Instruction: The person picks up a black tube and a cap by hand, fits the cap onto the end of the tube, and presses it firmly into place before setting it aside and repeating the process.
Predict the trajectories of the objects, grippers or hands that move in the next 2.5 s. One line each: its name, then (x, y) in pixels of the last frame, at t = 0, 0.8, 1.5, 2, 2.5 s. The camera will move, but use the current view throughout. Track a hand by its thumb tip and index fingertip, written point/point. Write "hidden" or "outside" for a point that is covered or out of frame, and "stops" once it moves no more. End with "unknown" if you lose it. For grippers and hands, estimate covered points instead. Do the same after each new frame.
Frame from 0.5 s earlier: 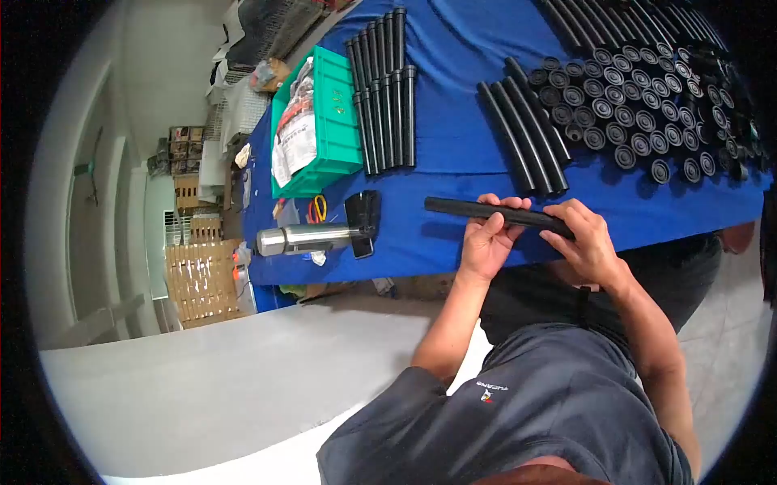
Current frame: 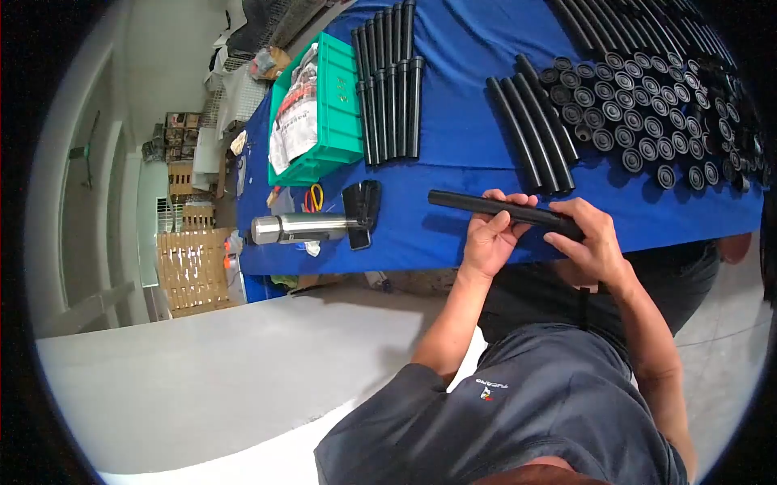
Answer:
black tube with end cap: (506, 211) (507, 211) (517, 223) (392, 35) (421, 20)
left hand: (504, 215)/(503, 195) (501, 211)/(499, 194) (511, 240)/(515, 213) (395, 65)/(381, 58) (429, 18)/(413, 17)
right hand: (554, 236)/(555, 208) (552, 234)/(554, 208) (562, 234)/(559, 212) (493, 319)/(482, 300) (485, 278)/(483, 277)

